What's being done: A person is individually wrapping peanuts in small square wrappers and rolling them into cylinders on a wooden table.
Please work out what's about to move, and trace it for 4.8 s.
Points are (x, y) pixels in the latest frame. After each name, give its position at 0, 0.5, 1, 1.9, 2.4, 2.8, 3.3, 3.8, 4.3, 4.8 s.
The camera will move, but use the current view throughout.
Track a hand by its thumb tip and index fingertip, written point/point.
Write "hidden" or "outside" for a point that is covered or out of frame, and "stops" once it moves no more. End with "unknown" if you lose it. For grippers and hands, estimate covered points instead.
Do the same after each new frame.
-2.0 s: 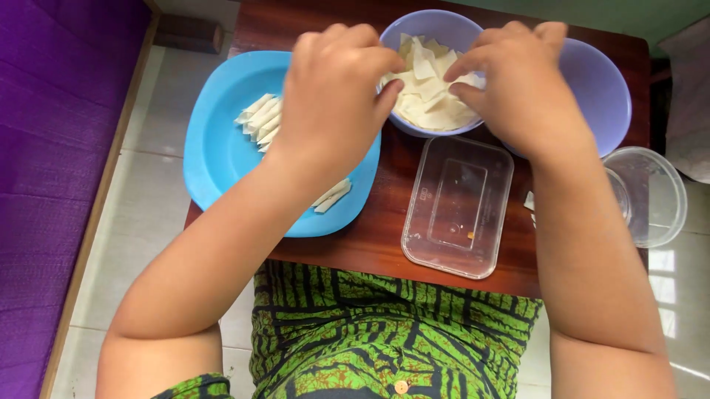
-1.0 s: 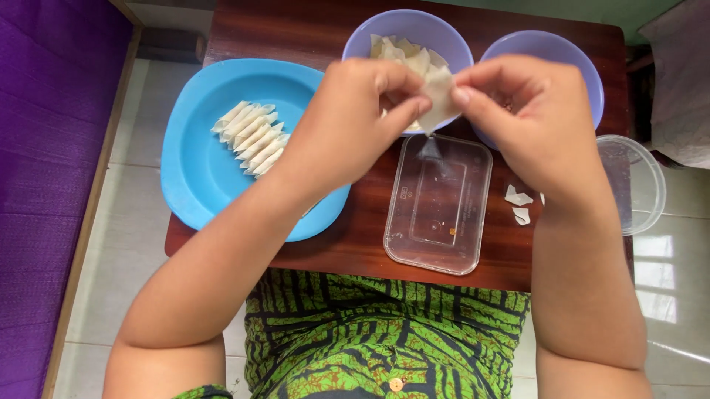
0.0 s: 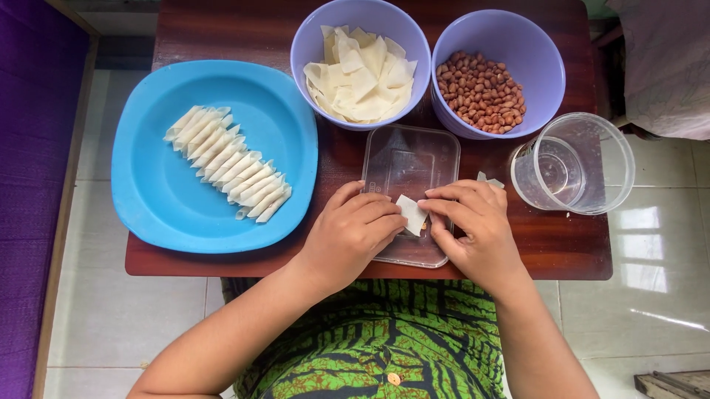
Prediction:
small square white wrapper: (412, 214) (410, 217) (407, 211) (410, 203) (412, 200) (418, 195) (424, 194) stops
left hand: (402, 225)/(402, 220) (402, 213)/(406, 185) (396, 216)/(397, 204) (400, 219)/(396, 206) (397, 213)/(394, 199) (408, 207)/(401, 188) (437, 123)/(449, 136) (444, 101)/(456, 107) (441, 103)/(456, 102) (446, 96)/(458, 99)
right hand: (431, 212)/(422, 207) (440, 207)/(431, 202) (417, 224)/(415, 209) (424, 212)/(426, 205) (418, 226)/(415, 218) (422, 224)/(421, 212) (532, 139)/(534, 126) (496, 113)/(495, 109) (477, 117)/(482, 109) (474, 121)/(488, 110)

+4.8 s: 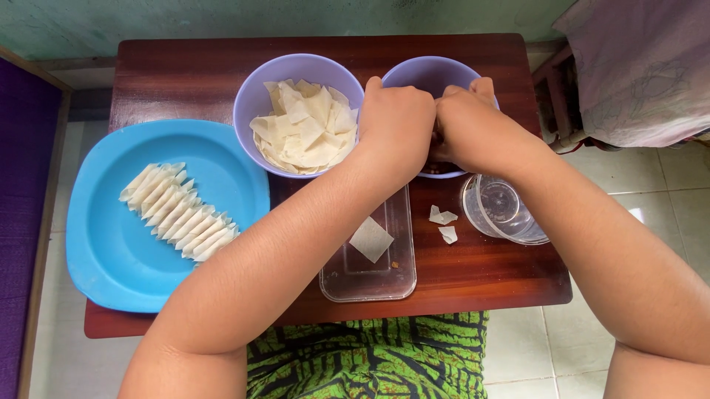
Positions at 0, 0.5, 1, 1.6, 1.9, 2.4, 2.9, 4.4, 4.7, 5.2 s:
left hand: (397, 133)/(408, 136) (400, 138)/(411, 140) (401, 112)/(417, 111) (409, 118)/(425, 112) (397, 114)/(413, 118) (398, 120)/(410, 129) (406, 132)/(417, 140) (364, 255)/(363, 242) (360, 266)/(356, 253) (364, 258)/(361, 260)
right hand: (426, 155)/(439, 144) (424, 156)/(440, 160) (451, 122)/(438, 114) (441, 139)/(432, 124) (463, 120)/(444, 116) (463, 137)/(440, 128) (463, 141)/(440, 147) (395, 251)/(385, 234) (379, 253)/(370, 245) (374, 254)/(368, 246)

